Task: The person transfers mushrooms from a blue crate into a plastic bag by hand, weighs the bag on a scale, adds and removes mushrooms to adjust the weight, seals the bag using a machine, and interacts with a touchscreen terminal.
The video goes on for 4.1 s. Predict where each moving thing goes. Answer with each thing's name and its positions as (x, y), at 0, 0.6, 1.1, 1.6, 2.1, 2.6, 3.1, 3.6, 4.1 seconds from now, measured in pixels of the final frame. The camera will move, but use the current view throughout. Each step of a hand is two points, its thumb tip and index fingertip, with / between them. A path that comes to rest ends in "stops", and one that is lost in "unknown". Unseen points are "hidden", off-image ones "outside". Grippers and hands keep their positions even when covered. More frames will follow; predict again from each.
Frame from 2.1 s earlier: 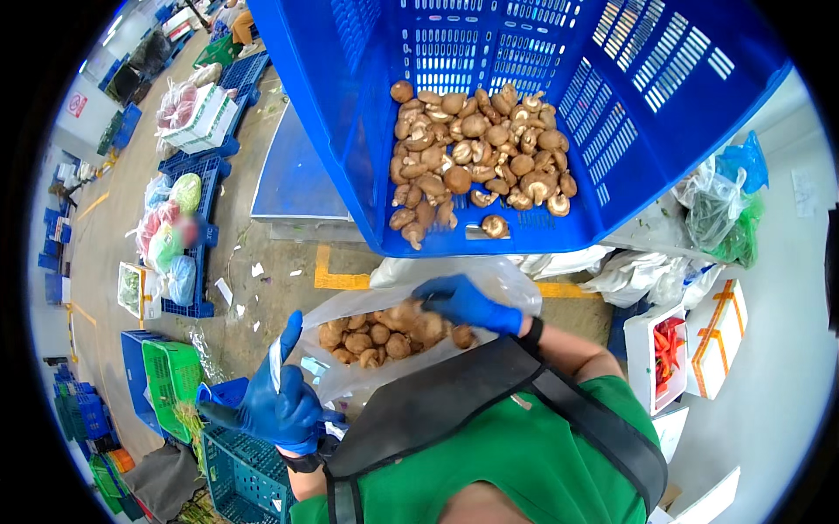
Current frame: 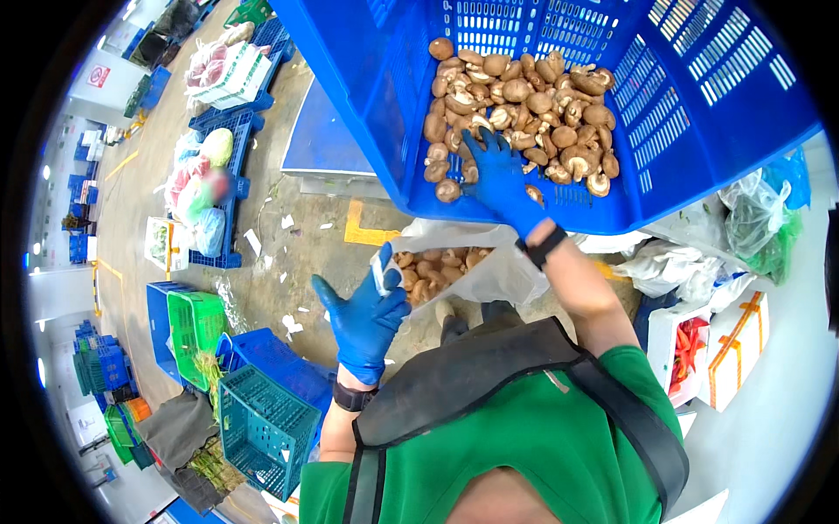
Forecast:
translucent white plastic bag: (459, 271) (466, 276) (468, 261) (459, 274) (454, 257) (465, 271) (461, 264) (442, 262) (446, 270)
handful of brown mushrooms: (472, 160) (463, 199) hidden hidden hidden hidden hidden hidden hidden
handful of brown mushrooms: hidden hidden (471, 89) (473, 94) (483, 274) hidden hidden hidden hidden
handful of brown mushrooms: hidden hidden (448, 174) (448, 174) (448, 174) (448, 174) (448, 174) (448, 174) (440, 243)
left hand: (312, 276)/(387, 246) (301, 280)/(395, 239) (306, 291)/(398, 252) (305, 287)/(395, 254) (314, 271)/(401, 240) (308, 281)/(403, 246) (309, 287)/(396, 251) (300, 283)/(382, 242) (316, 262)/(397, 230)
right hand: (464, 171)/(468, 132) (459, 217)/(446, 204) (440, 140)/(445, 106) (456, 129)/(459, 100) (478, 220)/(464, 222) (438, 180)/(436, 155) (449, 129)/(449, 118) (446, 192)/(448, 175) (437, 235)/(432, 221)

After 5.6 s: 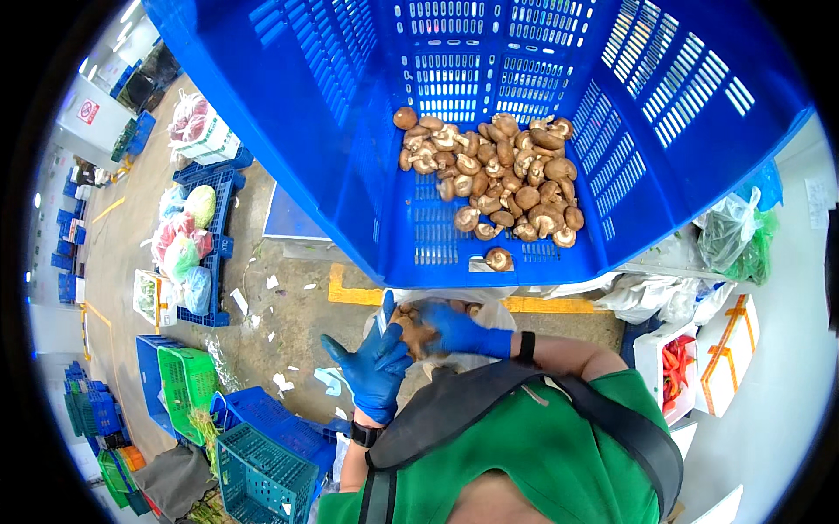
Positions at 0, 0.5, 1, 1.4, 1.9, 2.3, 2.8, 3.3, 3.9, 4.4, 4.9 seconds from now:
translucent white plastic bag: (443, 330) (444, 334) (448, 332) (457, 329) (455, 327) (450, 329) (454, 333) (452, 338) (465, 333) stops
handful of brown mushrooms: hidden hidden (419, 202) (407, 201) (402, 212) (412, 239) hidden hidden hidden hidden hidden
handful of brown mushrooms: hidden hidden hidden hidden hidden hidden hidden hidden (515, 137) (505, 123) (497, 125)
left hand: (320, 337)/(391, 302) (316, 348)/(388, 315) (319, 336)/(390, 311) (324, 332)/(400, 307) (331, 327)/(408, 306) (330, 328)/(404, 304) (319, 334)/(394, 303) (324, 342)/(401, 316) (335, 332)/(413, 312) (338, 334)/(416, 314) (344, 339)/(417, 318)
right hand: (433, 306)/(423, 275) (446, 204)/(452, 157) (416, 209)/(414, 192) (402, 217)/(407, 221) (404, 229)/(399, 203) (411, 249)/(407, 239) (506, 226)/(532, 195) (502, 208)/(514, 173) (493, 192)/(504, 167) (488, 143)/(504, 118) (494, 133)/(505, 114)

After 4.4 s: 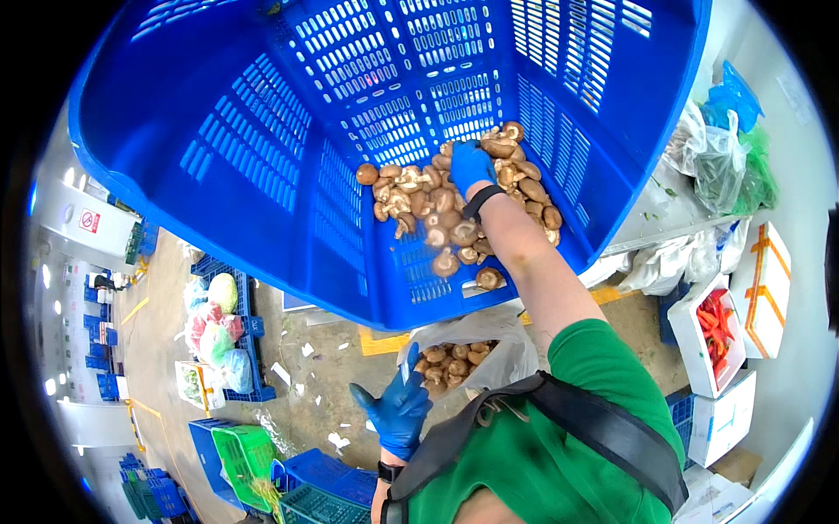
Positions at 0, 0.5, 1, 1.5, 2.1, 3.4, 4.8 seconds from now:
translucent white plastic bag: (469, 356) (468, 362) (453, 372) (427, 384) (424, 380) (433, 372) (187, 352)
handful of brown mushrooms: (459, 149) (449, 155) (445, 294) hidden hidden hidden hidden
left hand: (346, 386)/(415, 353) (354, 389)/(418, 357) (339, 393)/(399, 357) (316, 424)/(373, 377) (320, 429)/(371, 386) (329, 406)/(383, 371) (123, 345)/(149, 299)
right hand: (451, 173)/(458, 144) (449, 163)/(454, 141) (460, 285)/(445, 267) (415, 250)/(406, 243) (383, 182)/(389, 183) (473, 209)/(476, 162) (503, 164)/(506, 140)

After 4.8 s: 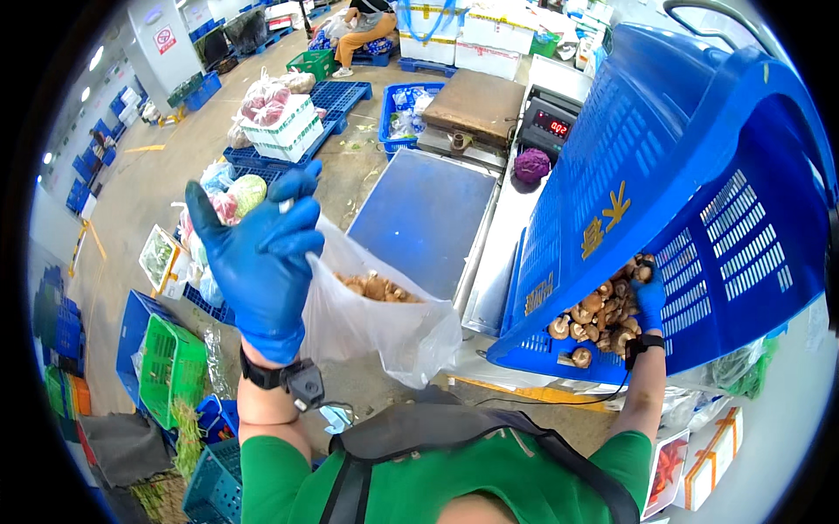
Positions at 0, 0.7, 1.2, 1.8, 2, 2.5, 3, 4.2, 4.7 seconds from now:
translucent white plastic bag: (378, 304) (407, 217) (383, 194) (395, 208) (393, 209) (384, 212) stops
handful of brown mushrooms: (638, 271) (487, 400) (397, 194) hidden hidden hidden hidden hidden hidden
left hand: (194, 189)/(316, 161) (317, 151)/(370, 173) (300, 106)/(346, 116) (327, 151)/(352, 159) (325, 156)/(338, 158) (471, 401)/(500, 354) (634, 349)/(613, 330) (570, 352)/(564, 338) (605, 308)/(610, 270)
right hand: (634, 280)/(645, 263) (506, 392)/(501, 393) (414, 184)/(414, 190) (447, 175)/(442, 171) (385, 244)/(390, 237) (612, 351)/(637, 333) (612, 305)/(635, 287) (609, 296)/(617, 281) (604, 311)/(625, 282)

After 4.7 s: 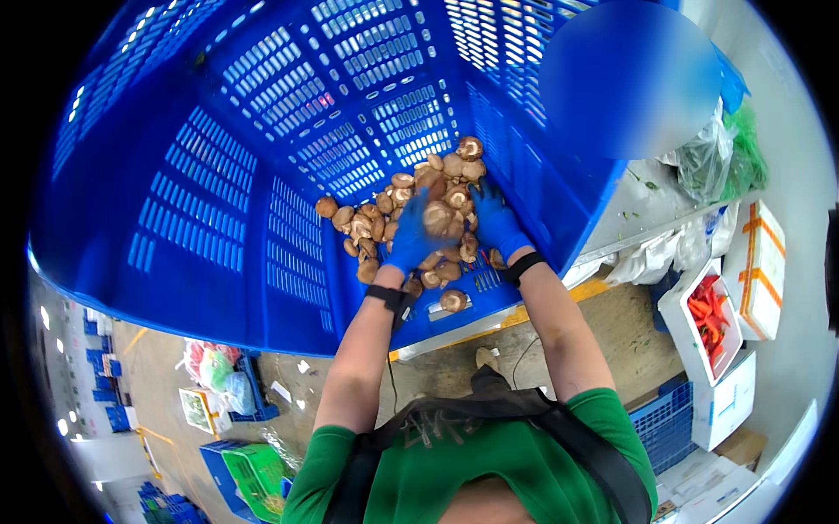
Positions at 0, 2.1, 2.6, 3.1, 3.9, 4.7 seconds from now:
translucent white plastic bag: (231, 307) (231, 307) (231, 307) (231, 307) (277, 278) (262, 280)
handful of brown mushrooms: (437, 217) (380, 241) (313, 401) (244, 291) hidden hidden
handful of brown mushrooms: (469, 207) (469, 205) (436, 321) (217, 342) (279, 260) hidden
left hand: (451, 234)/(429, 193) (387, 238)/(381, 223) (311, 431)/(326, 378) (237, 293)/(239, 288) (243, 257)/(255, 263) (219, 368)/(232, 362)
right hand: (473, 227)/(472, 184) (458, 203)/(464, 191) (448, 299)/(425, 285) (217, 331)/(217, 331) (283, 250)/(280, 231) (499, 315)/(518, 289)

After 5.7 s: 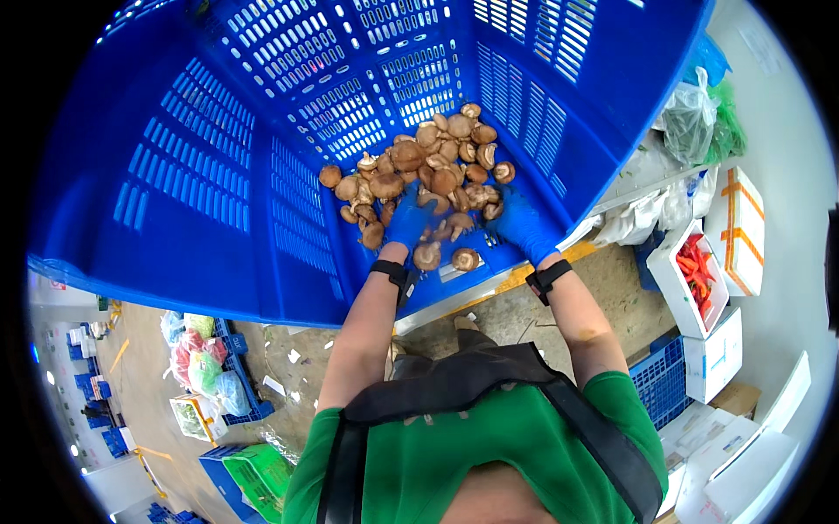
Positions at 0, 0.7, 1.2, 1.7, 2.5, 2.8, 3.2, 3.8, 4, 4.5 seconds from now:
double handful of brown mushrooms: (459, 203) (446, 186) (415, 332) (224, 270) (256, 252) (256, 252) hidden hidden hidden hidden
handful of brown mushrooms: hidden hidden hidden hidden hidden hidden (435, 147) (432, 135) (425, 141) (414, 144)
handful of brown mushrooms: hidden hidden hidden hidden hidden hidden (356, 182) (365, 168) (367, 167) hidden
left hand: (443, 206)/(422, 184) (454, 196)/(436, 165) (400, 374)/(378, 315) (216, 285)/(222, 265) (227, 345)/(237, 337) (241, 362)/(248, 347) (354, 359)/(366, 339) (373, 167)/(357, 160) (361, 153)/(352, 149) (407, 168)/(396, 147)
right hand: (487, 223)/(495, 182) (454, 210)/(458, 159) (436, 350)/(447, 308) (231, 288)/(223, 249) (367, 373)/(363, 360) (494, 282)/(501, 270) (437, 164)/(444, 147) (445, 145)/(445, 119) (437, 147)/(441, 131) (413, 167)/(396, 143)

